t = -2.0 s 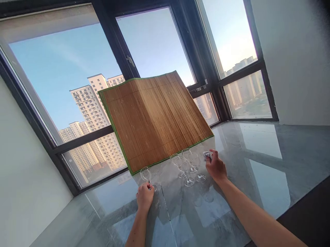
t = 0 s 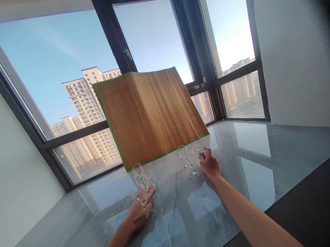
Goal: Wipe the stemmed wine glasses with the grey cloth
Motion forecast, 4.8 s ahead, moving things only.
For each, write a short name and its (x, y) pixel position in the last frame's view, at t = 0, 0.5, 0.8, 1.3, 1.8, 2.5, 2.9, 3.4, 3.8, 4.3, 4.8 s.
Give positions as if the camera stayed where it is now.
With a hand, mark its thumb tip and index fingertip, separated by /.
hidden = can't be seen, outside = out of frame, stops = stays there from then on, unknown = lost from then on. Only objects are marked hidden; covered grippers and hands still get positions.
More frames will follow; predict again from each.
grey cloth: (203, 154) (203, 156) (211, 161) stops
clear stemmed wine glass: (184, 156) (184, 156) (184, 156) (184, 156) (184, 156) (182, 159) (178, 161) (167, 165) (158, 168) (147, 173) (147, 173)
clear stemmed wine glass: (192, 165) (192, 165) (192, 165) (192, 165) (192, 165) (187, 166) (183, 168) (172, 173) (163, 177) (151, 182) (152, 182)
left hand: (148, 204)/(155, 188) (149, 200)/(151, 188) (152, 199)/(151, 188) (152, 199)/(151, 188) (153, 199)/(151, 188) (153, 199)/(151, 188) (153, 199)/(151, 188) stops
right hand: (203, 154)/(204, 149) (204, 157)/(205, 150) (203, 155)/(202, 148) (204, 152)/(196, 153) (197, 151)/(185, 154) (192, 153)/(181, 156) (187, 154)/(177, 158) unknown

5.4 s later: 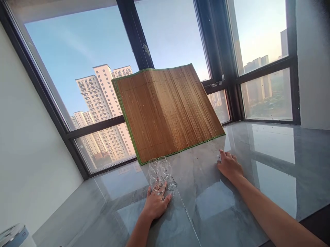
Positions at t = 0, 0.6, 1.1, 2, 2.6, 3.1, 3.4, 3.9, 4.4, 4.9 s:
grey cloth: (221, 158) (215, 160) (207, 164) (201, 168) (201, 169) (201, 169) (201, 169) (201, 168) (200, 167) (199, 161)
clear stemmed wine glass: (159, 189) (159, 189) (159, 189) (159, 189) (160, 191) (159, 190) (160, 190) (163, 192) (190, 178) (190, 167)
right hand: (221, 160)/(221, 151) (220, 163)/(215, 152) (208, 164)/(205, 155) (207, 169)/(198, 158) (208, 171)/(196, 155) (207, 171)/(197, 157) (207, 170)/(197, 156) (207, 171)/(198, 156) (205, 169)/(198, 155) (198, 165)/(198, 151)

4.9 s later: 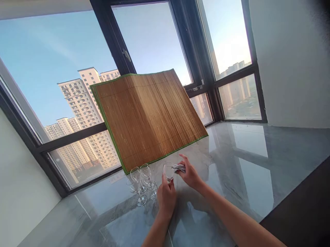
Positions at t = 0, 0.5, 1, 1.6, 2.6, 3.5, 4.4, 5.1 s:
grey cloth: (179, 167) (178, 175) (172, 179) (173, 176) (169, 159) (171, 167) (172, 170) (175, 169)
clear stemmed wine glass: (169, 175) (163, 177) (163, 175) (163, 177) (168, 176) (163, 176) (163, 175) (167, 177)
left hand: (170, 179)/(163, 172) (167, 180)/(160, 173) (167, 183)/(161, 173) (167, 183)/(160, 173) (167, 184)/(165, 174) (165, 185)/(160, 173) (170, 180)/(169, 181) (170, 180)/(171, 183)
right hand: (178, 171)/(178, 156) (176, 176)/(175, 166) (173, 181)/(169, 172) (173, 178)/(170, 169) (169, 162)/(167, 154) (171, 168)/(169, 161) (170, 171)/(169, 166) (173, 167)/(171, 163)

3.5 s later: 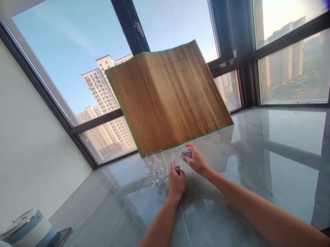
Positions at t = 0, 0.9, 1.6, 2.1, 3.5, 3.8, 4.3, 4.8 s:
grey cloth: (186, 154) (187, 158) (190, 157) (186, 152) (196, 154) (193, 173) (199, 146) (205, 141)
clear stemmed wine glass: (177, 163) (178, 162) (181, 163) (180, 161) (181, 164) (180, 171) (183, 162) (191, 150)
left hand: (180, 171)/(174, 160) (185, 167)/(184, 168) (185, 168)/(186, 170) (183, 170)/(184, 169) (182, 168)/(185, 167) (185, 168)/(187, 165) (189, 166)/(189, 167) (199, 156)/(198, 154)
right hand: (186, 156)/(185, 148) (185, 159)/(184, 153) (189, 155)/(186, 151) (186, 156)/(182, 149) (190, 148)/(189, 147) (183, 167)/(181, 165) (199, 143)/(200, 139) (207, 139)/(208, 134)

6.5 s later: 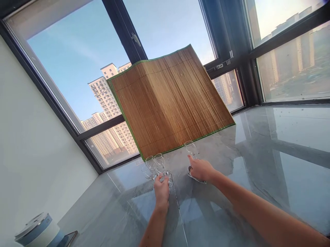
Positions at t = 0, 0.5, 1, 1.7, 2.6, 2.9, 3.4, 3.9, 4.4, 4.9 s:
grey cloth: (195, 174) (193, 172) (189, 173) (186, 170) (186, 170) (186, 170) (185, 170) (180, 168) (187, 158) (186, 161)
clear stemmed wine glass: (164, 173) (165, 173) (172, 170) (170, 168) (172, 168) (173, 168) (172, 167) (175, 166) (179, 168) (179, 169)
left hand: (166, 176)/(163, 173) (169, 174)/(168, 176) (175, 174)/(176, 180) (174, 172)/(174, 179) (176, 173)/(176, 178) (176, 173)/(176, 179) (175, 173)/(176, 179) (173, 176)/(175, 173) (178, 175)/(179, 177) (177, 178)/(178, 177)
right hand: (193, 168)/(189, 158) (192, 167)/(185, 156) (188, 172)/(181, 157) (187, 169)/(181, 154) (185, 169)/(181, 155) (185, 169)/(181, 155) (185, 169)/(181, 155) (181, 170)/(175, 154) (188, 157)/(187, 144) (186, 161)/(181, 155)

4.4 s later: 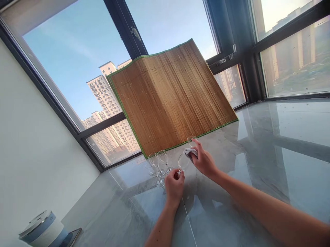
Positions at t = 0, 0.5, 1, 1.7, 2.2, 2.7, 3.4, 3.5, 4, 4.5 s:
grey cloth: (191, 154) (190, 157) (191, 164) (192, 163) (193, 158) (200, 145) (193, 155) (189, 162) (184, 182) (188, 172)
clear stemmed wine glass: (183, 165) (183, 166) (182, 166) (184, 168) (184, 165) (177, 163) (176, 165) (176, 165) (175, 164) (180, 156)
left hand: (182, 172)/(183, 173) (182, 174)/(183, 174) (180, 175)/(181, 178) (182, 177)/(181, 182) (183, 174)/(184, 175) (179, 170)/(180, 174) (177, 172)/(176, 169) (169, 170)/(171, 173) (156, 173)/(145, 172) (160, 174)/(156, 171)
right hand: (192, 153)/(191, 140) (190, 157)/(185, 151) (191, 163)/(185, 150) (192, 161)/(185, 156) (192, 156)/(188, 150) (201, 147)/(202, 138) (195, 157)/(189, 151) (192, 164)/(185, 161) (190, 183)/(177, 175) (190, 173)/(183, 166)

